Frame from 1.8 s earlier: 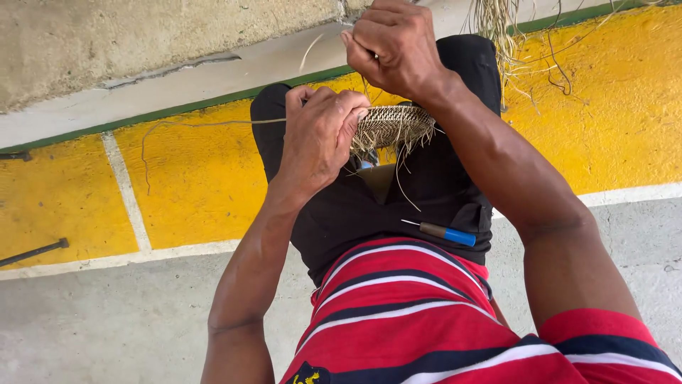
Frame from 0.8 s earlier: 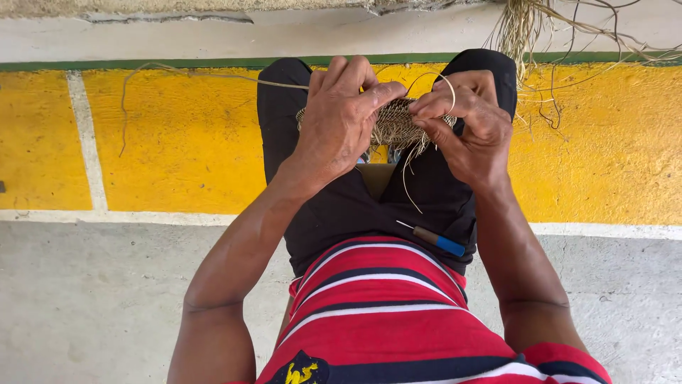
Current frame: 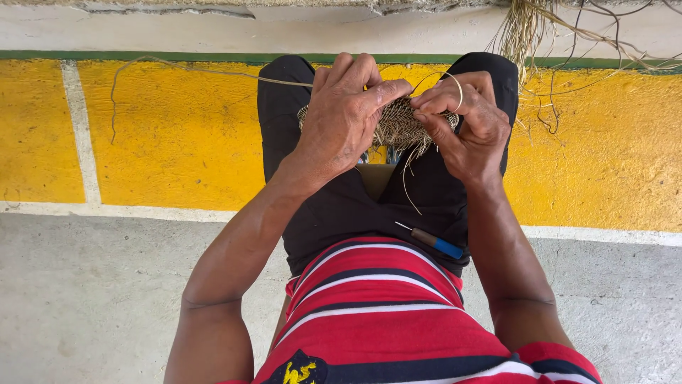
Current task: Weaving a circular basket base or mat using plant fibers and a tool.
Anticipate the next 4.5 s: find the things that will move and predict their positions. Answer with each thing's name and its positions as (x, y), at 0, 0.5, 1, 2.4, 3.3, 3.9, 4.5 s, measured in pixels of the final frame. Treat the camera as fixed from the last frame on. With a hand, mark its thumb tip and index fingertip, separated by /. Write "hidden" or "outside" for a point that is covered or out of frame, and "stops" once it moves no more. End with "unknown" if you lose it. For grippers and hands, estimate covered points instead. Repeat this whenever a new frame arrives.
round woven fiber mat: (384, 124) (387, 138) (400, 136) (380, 173) (375, 164) (396, 167) (394, 154)
thin weaving fiber strand: (454, 83) (426, 151) hidden (448, 97) (448, 97) (447, 104) (422, 118)
left hand: (381, 107)/(407, 87) (383, 129)/(411, 112) (384, 143)/(416, 127) (365, 199)/(363, 182) (383, 202)/(386, 190) (390, 170)/(390, 161) (389, 142)/(419, 125)
right hand: (411, 117)/(421, 112) (422, 128)/(417, 113) unknown

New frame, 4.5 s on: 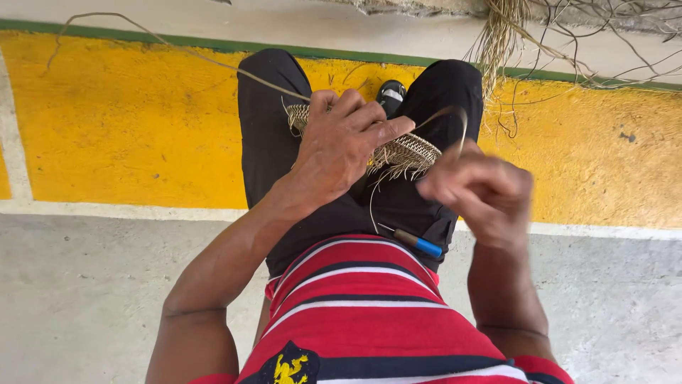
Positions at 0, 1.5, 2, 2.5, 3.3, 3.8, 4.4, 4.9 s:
round woven fiber mat: (382, 147) (377, 144) (380, 142) (365, 144) (380, 143) (380, 145) (385, 150) (380, 146)
thin weaving fiber strand: (458, 113) (453, 128) (443, 130) (451, 193) (442, 148) (450, 123) (451, 143) (449, 147)
left hand: (377, 134)/(410, 120) (379, 128)/(410, 111) (388, 123)/(396, 111) (374, 169)/(385, 160) (378, 133)/(410, 118) (376, 131)/(409, 113) (385, 135)/(419, 129) (385, 129)/(401, 113)
right hand: (453, 188)/(449, 180) (406, 135)/(415, 127) (404, 134)/(412, 129) (402, 167)/(393, 154) (422, 180)/(431, 176) (411, 145)/(426, 146) (425, 121)/(419, 112) (428, 131)/(425, 113)

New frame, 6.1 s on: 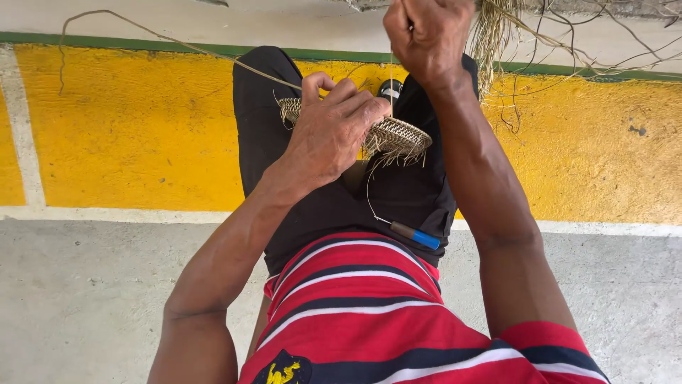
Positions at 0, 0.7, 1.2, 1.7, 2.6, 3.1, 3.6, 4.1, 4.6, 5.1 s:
round woven fiber mat: (375, 134) (371, 127) (366, 130) (386, 116) (396, 123) (406, 126) (389, 123) (407, 124) (363, 153) (353, 156)
blue-handled awl: (411, 234) (411, 234) (411, 234) (411, 234) (399, 176) (408, 179) (412, 191) (407, 222) (399, 238) (399, 238)
thin weaving fiber strand: (391, 83) (422, 94) (441, 86) (434, 90) (422, 98) stops
left hand: (371, 121)/(387, 106) (383, 91)/(404, 80) (391, 78)/(409, 68) (403, 90)/(394, 85) (392, 124)/(393, 112) (403, 136)/(407, 123) (398, 152)/(410, 136) (396, 130)/(404, 121) (367, 193)/(365, 179) (360, 186)/(363, 171)
right hand: outside/(417, 27) (421, 136)/(424, 123) (413, 97)/(424, 95) (423, 217)/(423, 204) (395, 164)/(395, 152) (398, 174)/(416, 147) (403, 187)/(418, 156) (399, 232)/(404, 196) (390, 195)/(398, 181) (393, 190)/(395, 181)

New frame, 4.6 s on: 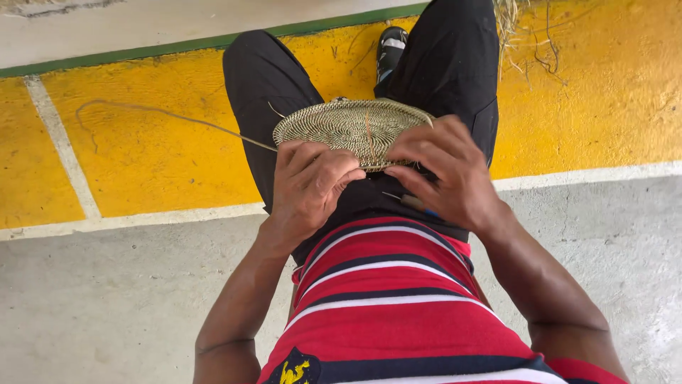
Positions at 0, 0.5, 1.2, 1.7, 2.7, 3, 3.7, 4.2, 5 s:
round woven fiber mat: (355, 132) (344, 137) (366, 141) (363, 113) (365, 119) (364, 115) (369, 106) (354, 110) (355, 115)
thin weaving fiber strand: (369, 128) (369, 128) (420, 131) (428, 78) (417, 119) (408, 96) (375, 16) (395, 99) (388, 103)
left hand: (366, 175)/(357, 163) (355, 169)/(353, 154) (359, 134)/(382, 105) (363, 88)/(393, 64) (362, 103)/(400, 90) (357, 100)/(395, 86) (360, 88)/(375, 74) (351, 91)/(377, 74) (354, 98)/(378, 80)
right hand: (393, 174)/(398, 158) (396, 169)/(398, 157) (475, 131)/(453, 137) (407, 112)/(416, 111) (405, 80)/(397, 70) unknown

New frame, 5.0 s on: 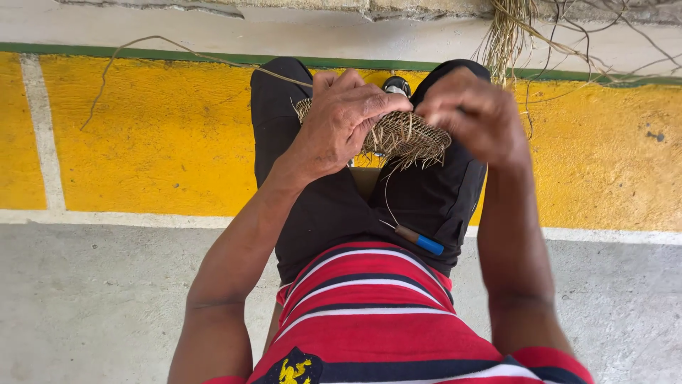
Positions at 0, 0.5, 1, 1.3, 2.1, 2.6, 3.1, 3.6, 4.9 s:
thin weaving fiber strand: (409, 126) (417, 56) (394, 55) (413, 107) (426, 93) (422, 98) (398, 129) (395, 128) (415, 113)
left hand: (382, 116)/(408, 102) (391, 110)/(413, 101) (393, 99)/(402, 94) (392, 102)/(405, 88) (390, 103)/(409, 89) (386, 104)/(409, 88) (380, 123)/(409, 110) (382, 120)/(406, 109) (381, 102)/(401, 87)
right hand: (419, 114)/(420, 105) (448, 17)/(442, 31) (402, 40)/(429, 58) (440, 137)/(424, 126) (412, 109)/(427, 105) (410, 104)/(420, 102) (405, 107)/(398, 93) (408, 97)/(399, 87) (423, 143)/(416, 136)

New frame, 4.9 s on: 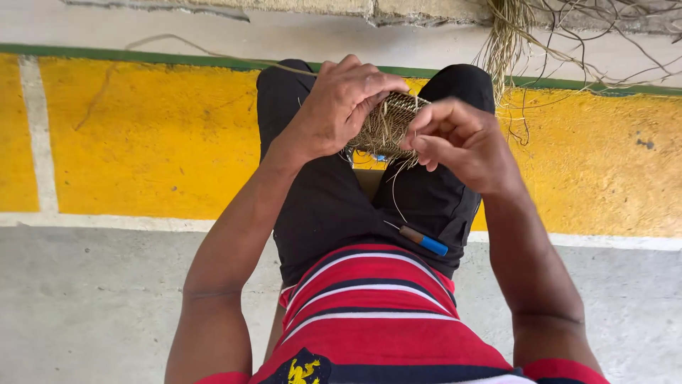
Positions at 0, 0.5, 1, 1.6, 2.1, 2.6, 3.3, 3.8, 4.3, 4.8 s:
round woven fiber mat: (382, 124) (384, 126) (384, 128) (387, 127) (385, 135) (386, 142) (387, 163) (393, 150) (381, 151) (382, 152)
thin weaving fiber strand: (418, 111) (429, 94) (426, 91) (425, 94) (422, 99) (415, 116) (403, 130) (392, 126) (397, 155) (397, 155)
left hand: (383, 101)/(402, 86) (387, 101)/(410, 85) (388, 101)/(413, 84) (390, 103)/(416, 84) (388, 110)/(407, 85) (387, 121)/(393, 104) (378, 161)/(384, 149) (383, 148)/(388, 140) (374, 184)/(363, 163) (383, 187)/(375, 166)
right hand: (426, 140)/(418, 134) (417, 107)/(427, 99) (413, 106)/(423, 101) (416, 100)/(423, 99) (411, 115)/(414, 105) (415, 124)/(419, 114) (417, 125)/(421, 123) (397, 92)/(420, 105) (403, 192)/(403, 161) (409, 182)/(408, 170)

